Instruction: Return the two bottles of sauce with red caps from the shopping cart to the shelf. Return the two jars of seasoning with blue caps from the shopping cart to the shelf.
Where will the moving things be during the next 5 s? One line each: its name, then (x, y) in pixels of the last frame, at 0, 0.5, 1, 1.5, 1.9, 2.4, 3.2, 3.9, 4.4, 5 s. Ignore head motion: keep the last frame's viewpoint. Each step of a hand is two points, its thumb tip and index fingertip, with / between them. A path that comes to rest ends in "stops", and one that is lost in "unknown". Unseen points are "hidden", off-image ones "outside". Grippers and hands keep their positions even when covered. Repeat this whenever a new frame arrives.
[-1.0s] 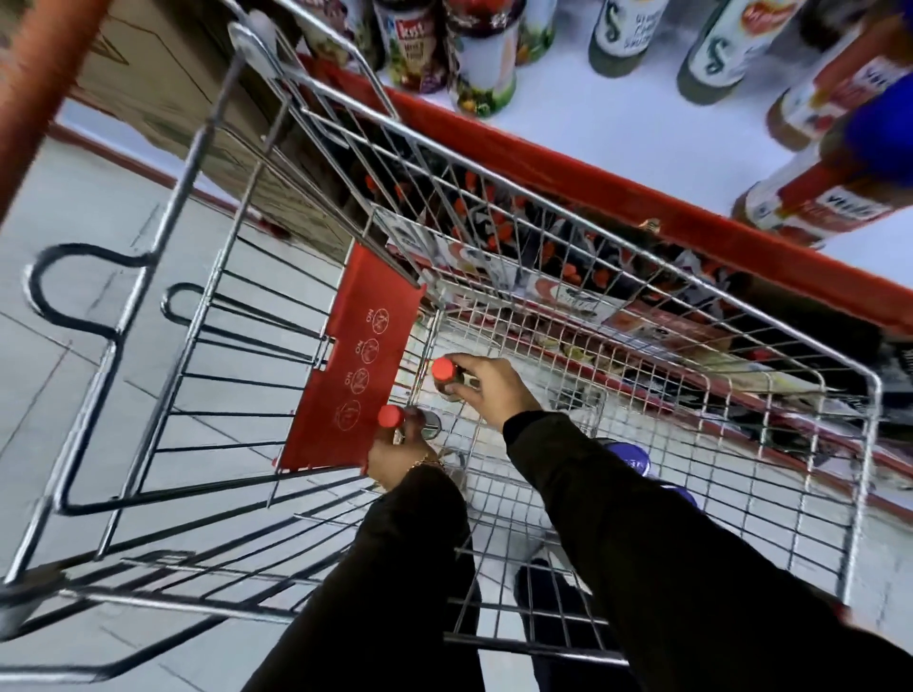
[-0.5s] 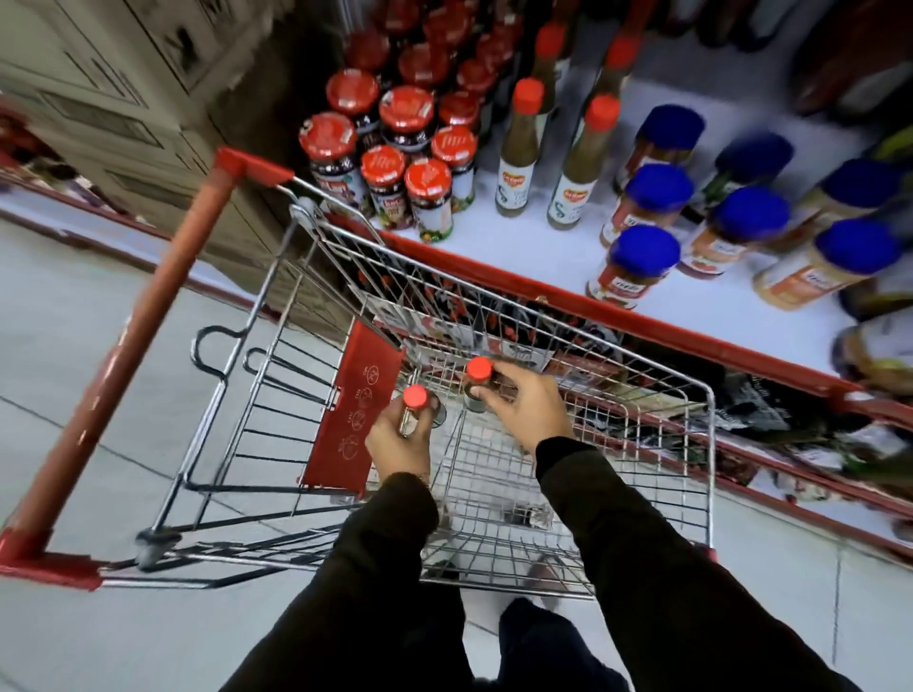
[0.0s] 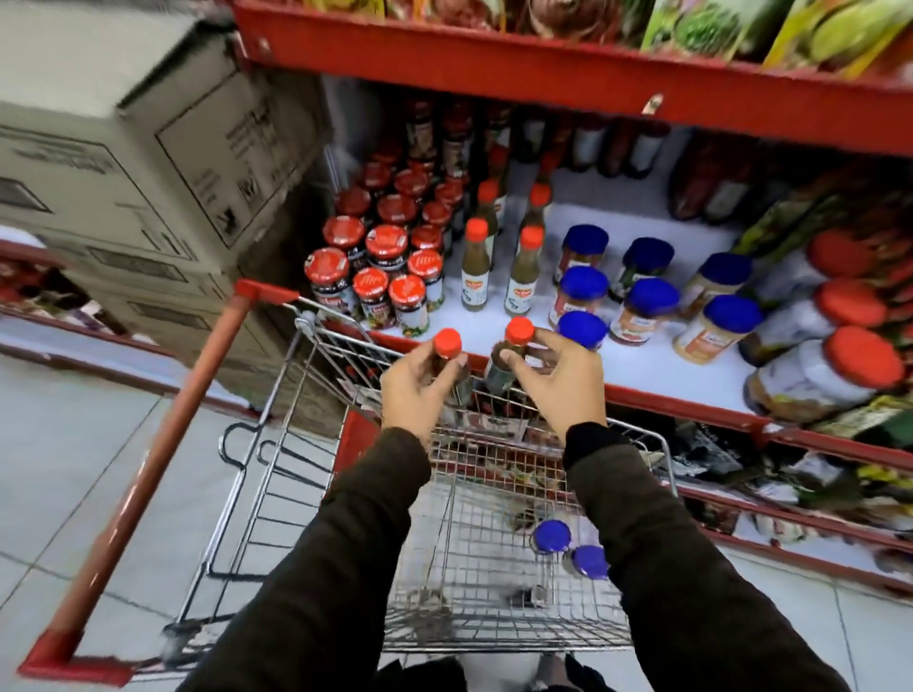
green sauce bottle with red cap: (451, 368) (468, 312) (466, 309) (458, 310) stops
green sauce bottle with red cap: (506, 358) (518, 324) (517, 320) stops
blue-capped jar with dark green label: (549, 539) (549, 539) (549, 539) (549, 539) (549, 539) (552, 539) (575, 465) (656, 352) stops
blue-capped jar with orange label: (585, 562) (585, 562) (585, 562) (585, 562) (585, 562) (583, 559) (661, 484) (735, 368) (721, 370) (718, 370)
left hand: (465, 362)/(455, 345) (481, 294)/(479, 284) (481, 300)/(463, 284) (523, 431)/(511, 405) (540, 532)/(530, 497) (557, 556)/(542, 526) (593, 493)/(564, 459) (676, 372)/(644, 337) (667, 375)/(639, 336) (536, 326)/(525, 309)
right hand: (503, 351)/(516, 335) (513, 314)/(524, 301) (519, 323)/(538, 298) (569, 435)/(580, 409) (610, 569)/(615, 528) (593, 580)/(587, 547) (650, 511)/(665, 468) (727, 386)/(749, 354) (723, 388)/(749, 335) (608, 330)/(630, 292)

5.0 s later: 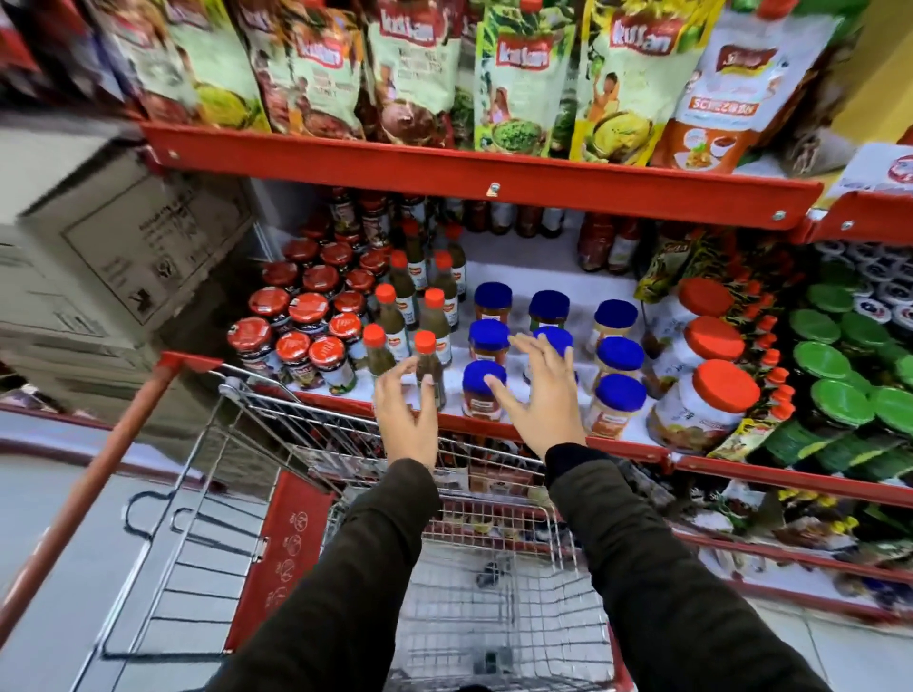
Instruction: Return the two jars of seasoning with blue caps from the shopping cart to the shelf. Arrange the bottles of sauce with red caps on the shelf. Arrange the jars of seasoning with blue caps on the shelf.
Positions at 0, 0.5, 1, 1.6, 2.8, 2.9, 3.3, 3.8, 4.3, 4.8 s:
left hand: (428, 377)/(419, 362) (385, 356)/(379, 342) (396, 356)/(374, 351) (390, 357)/(373, 349) (388, 367)/(371, 344) (389, 377)/(363, 352) (473, 404)/(476, 394) (536, 386)/(551, 393) (548, 380)/(544, 385) (605, 398)/(587, 399)
right hand: (493, 377)/(513, 341) (410, 362)/(429, 349) (419, 371)/(426, 344) (419, 369)/(426, 349) (440, 371)/(449, 341) (470, 367)/(473, 343) (559, 382)/(576, 368) (598, 377)/(575, 382) (584, 395)/(565, 392) (673, 408)/(650, 410)

